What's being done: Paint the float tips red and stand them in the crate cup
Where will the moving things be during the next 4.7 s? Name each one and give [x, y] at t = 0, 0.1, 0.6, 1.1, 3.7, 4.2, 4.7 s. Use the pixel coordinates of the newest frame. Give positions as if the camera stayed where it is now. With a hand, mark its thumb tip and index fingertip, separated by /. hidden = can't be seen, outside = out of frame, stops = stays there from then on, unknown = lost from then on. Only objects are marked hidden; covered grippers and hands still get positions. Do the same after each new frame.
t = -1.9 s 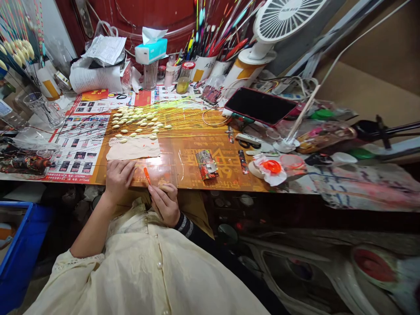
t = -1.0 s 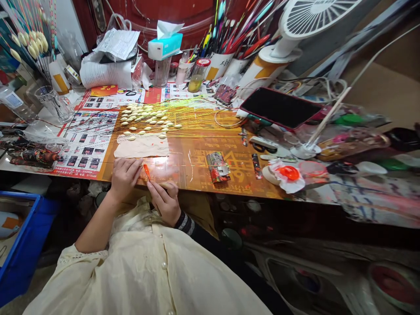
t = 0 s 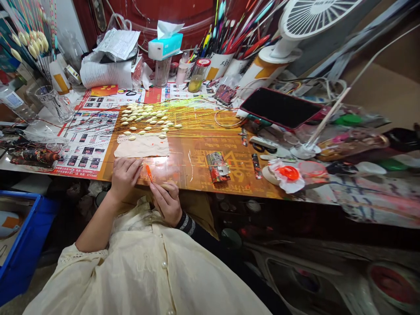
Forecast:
red-tipped paintbrush: [151, 179] [153, 181] [151, 180] [149, 177] hidden hidden [174, 174]
single thin fishing float: [137, 162] [138, 161] [137, 163] [138, 162] outside hidden hidden
left hand: [140, 168]/[144, 160] [140, 168]/[144, 160] [139, 168]/[143, 160] [139, 168]/[143, 160] outside [12, 233]/[10, 241] [43, 218]/[41, 214]

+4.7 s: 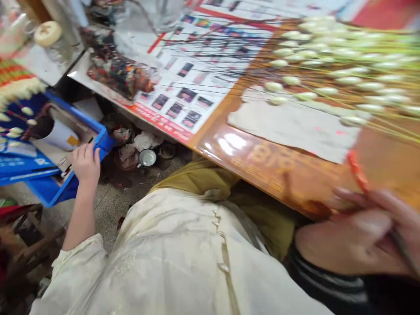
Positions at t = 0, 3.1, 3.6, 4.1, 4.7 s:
paper cup full of fishing floats: [58, 130] hidden outside outside outside
empty white and orange paper cup: hidden hidden hidden [30, 149] [38, 153]

